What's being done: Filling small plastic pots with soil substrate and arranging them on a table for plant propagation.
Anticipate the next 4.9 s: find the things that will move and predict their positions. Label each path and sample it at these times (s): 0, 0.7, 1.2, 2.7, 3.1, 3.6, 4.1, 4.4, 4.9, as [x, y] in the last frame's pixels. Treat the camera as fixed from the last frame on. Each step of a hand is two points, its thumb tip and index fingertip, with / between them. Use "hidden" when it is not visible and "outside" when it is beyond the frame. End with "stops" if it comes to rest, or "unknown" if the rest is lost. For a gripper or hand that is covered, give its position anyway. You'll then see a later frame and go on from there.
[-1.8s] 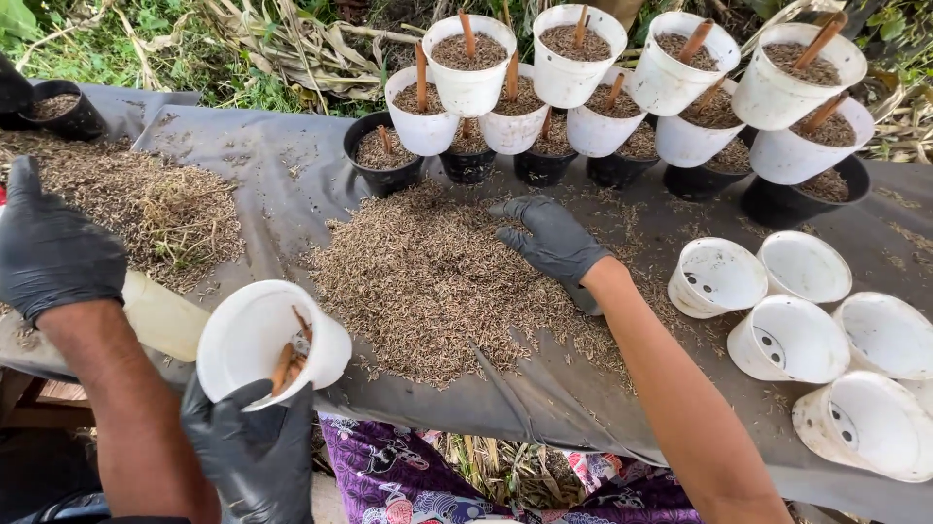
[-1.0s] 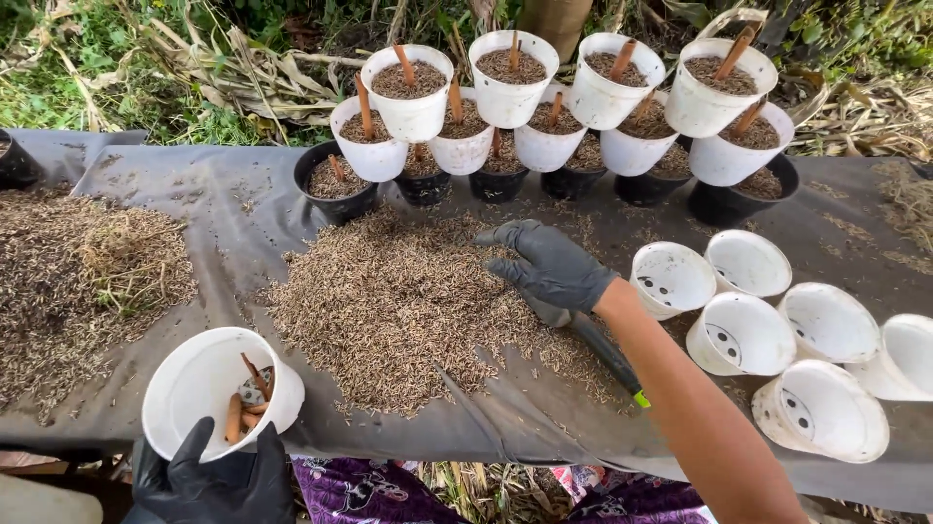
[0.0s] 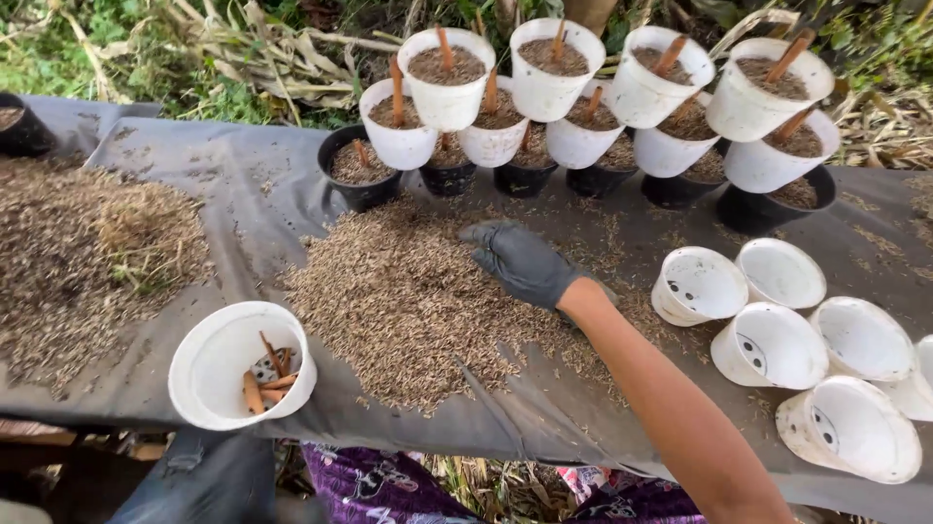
right hand: [470, 255]/[466, 239] [386, 212]/[404, 186] [401, 219]/[416, 213] [398, 215]/[395, 213] [397, 219]/[401, 220] [396, 213]/[392, 215] [394, 215]/[391, 215] [390, 213]/[379, 209] [391, 229]/[379, 217]

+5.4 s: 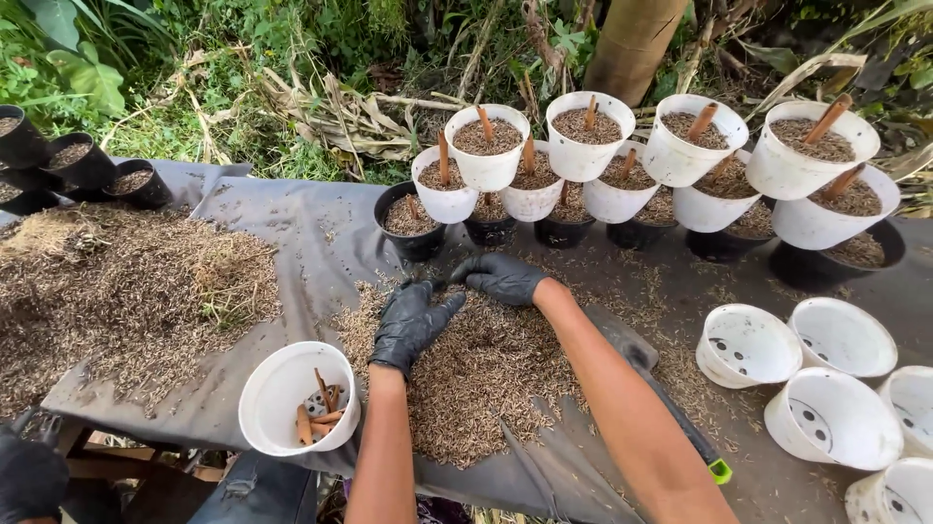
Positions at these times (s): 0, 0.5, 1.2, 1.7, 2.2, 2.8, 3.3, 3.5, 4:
left hand: [466, 294]/[448, 282] [472, 281]/[433, 268] [481, 269]/[461, 274] [481, 242]/[476, 261] [515, 246]/[507, 254] [522, 259]/[516, 262] [519, 281]/[518, 281] [515, 284]/[516, 282] [487, 288]/[481, 299]
right hand: [467, 279]/[456, 282] [452, 263]/[447, 252] [495, 259]/[483, 249] [507, 251]/[504, 248] [514, 265]/[505, 261] [556, 271]/[552, 265] [528, 292]/[525, 284] [533, 299]/[529, 292] [594, 319]/[600, 317]

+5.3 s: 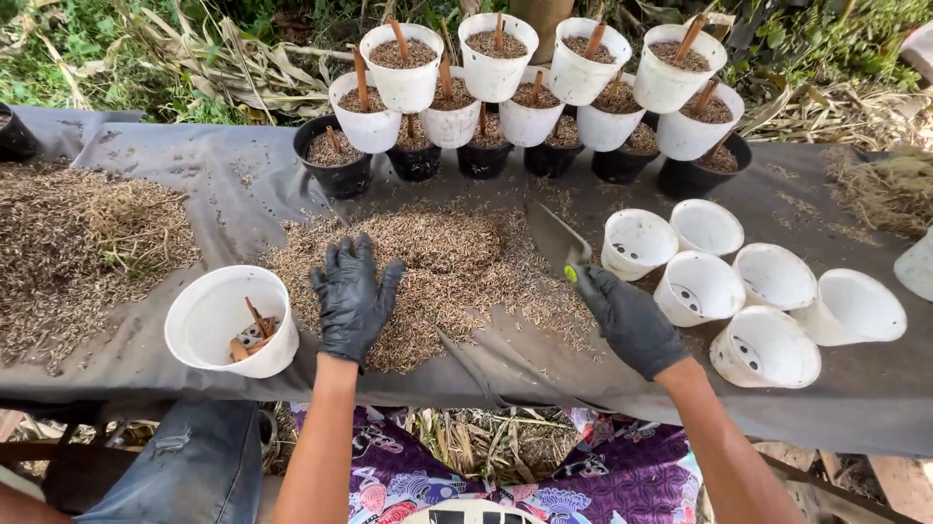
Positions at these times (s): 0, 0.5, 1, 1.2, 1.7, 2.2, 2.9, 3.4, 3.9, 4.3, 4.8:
dark garden trowel with green-accented handle: [574, 268] [505, 262] [524, 275] [535, 275] [538, 266] [545, 272] [558, 276] [568, 281] [582, 290] [582, 289] [599, 287]
left hand: [399, 261]/[365, 237] [425, 222]/[411, 214] [487, 232]/[483, 213] [488, 251]/[473, 229] [472, 264]/[464, 244] [483, 285]/[470, 261] [476, 302]/[482, 286] [492, 287]/[479, 244] [517, 325]/[529, 240] [569, 356]/[585, 269] [559, 346]/[576, 281]
right hand: [571, 284]/[575, 266] [512, 282]/[505, 268] [528, 311]/[530, 281] [546, 306]/[543, 276] [547, 298]/[545, 270] [565, 308]/[565, 278] [565, 308]/[570, 278] [583, 315]/[588, 282] [606, 319]/[605, 286] [587, 320]/[586, 289] [595, 316]/[596, 286]

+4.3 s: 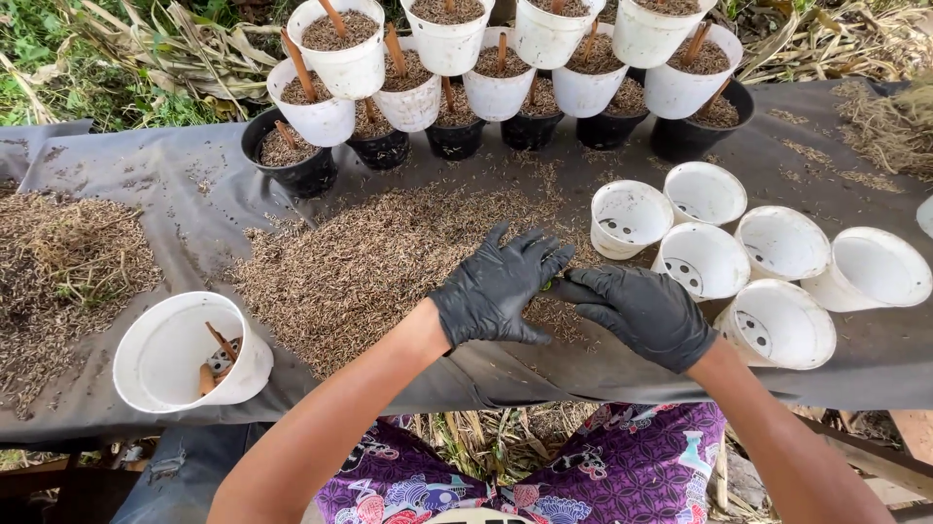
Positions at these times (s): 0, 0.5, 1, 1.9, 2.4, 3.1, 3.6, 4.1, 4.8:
dark garden trowel with green-accented handle: [554, 287] [568, 284] [565, 294] hidden hidden [567, 266] [542, 245] [487, 276] [507, 274]
left hand: [554, 351]/[566, 253] [544, 339]/[557, 267] [520, 327]/[531, 261] [456, 343]/[431, 292] [450, 347]/[429, 307] [416, 307]/[372, 248] [413, 292]/[372, 246] [446, 284]/[432, 232] [461, 288]/[437, 237]
right hand: [571, 310]/[567, 276] [579, 306]/[578, 272] [591, 322]/[591, 284] unknown

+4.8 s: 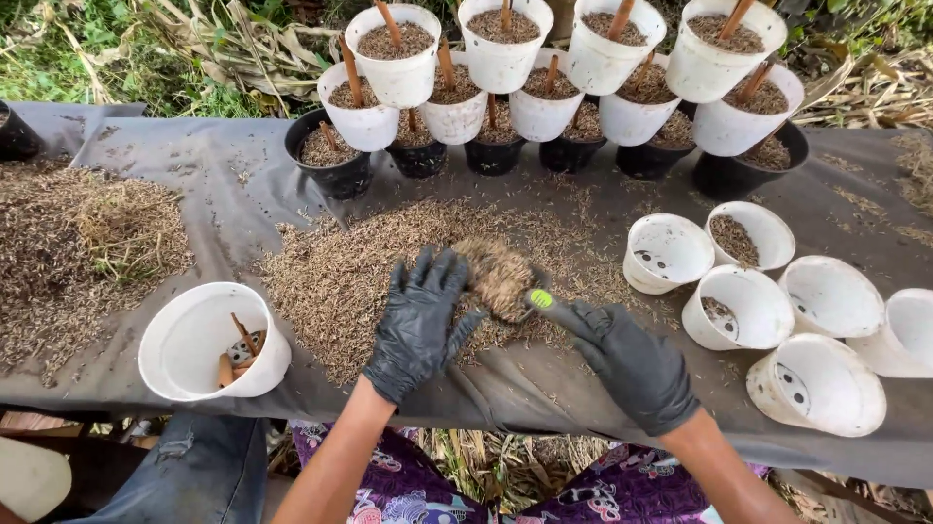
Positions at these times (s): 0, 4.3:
left hand: [491, 309]/[470, 254] [474, 311]/[453, 262]

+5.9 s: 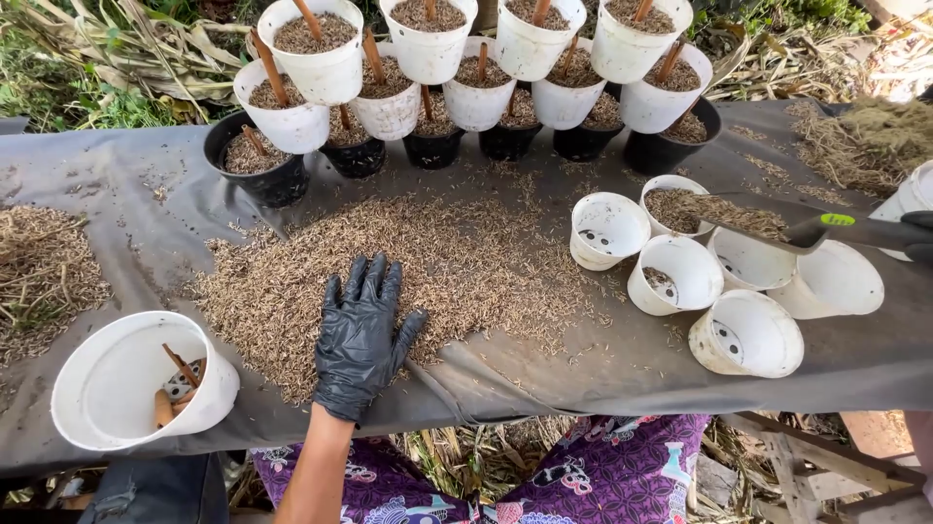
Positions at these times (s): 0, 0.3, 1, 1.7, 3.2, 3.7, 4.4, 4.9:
dark garden trowel with green-accented handle: hidden [725, 206] [718, 208] [497, 251] [461, 269] [467, 279] [487, 279] [518, 283]
left hand: [427, 312]/[401, 266] [425, 312]/[402, 261] [424, 312]/[399, 261] [384, 190]/[378, 212] [364, 268]/[365, 243] [381, 279]/[373, 248] [376, 236]/[397, 219] [412, 256]/[422, 224]

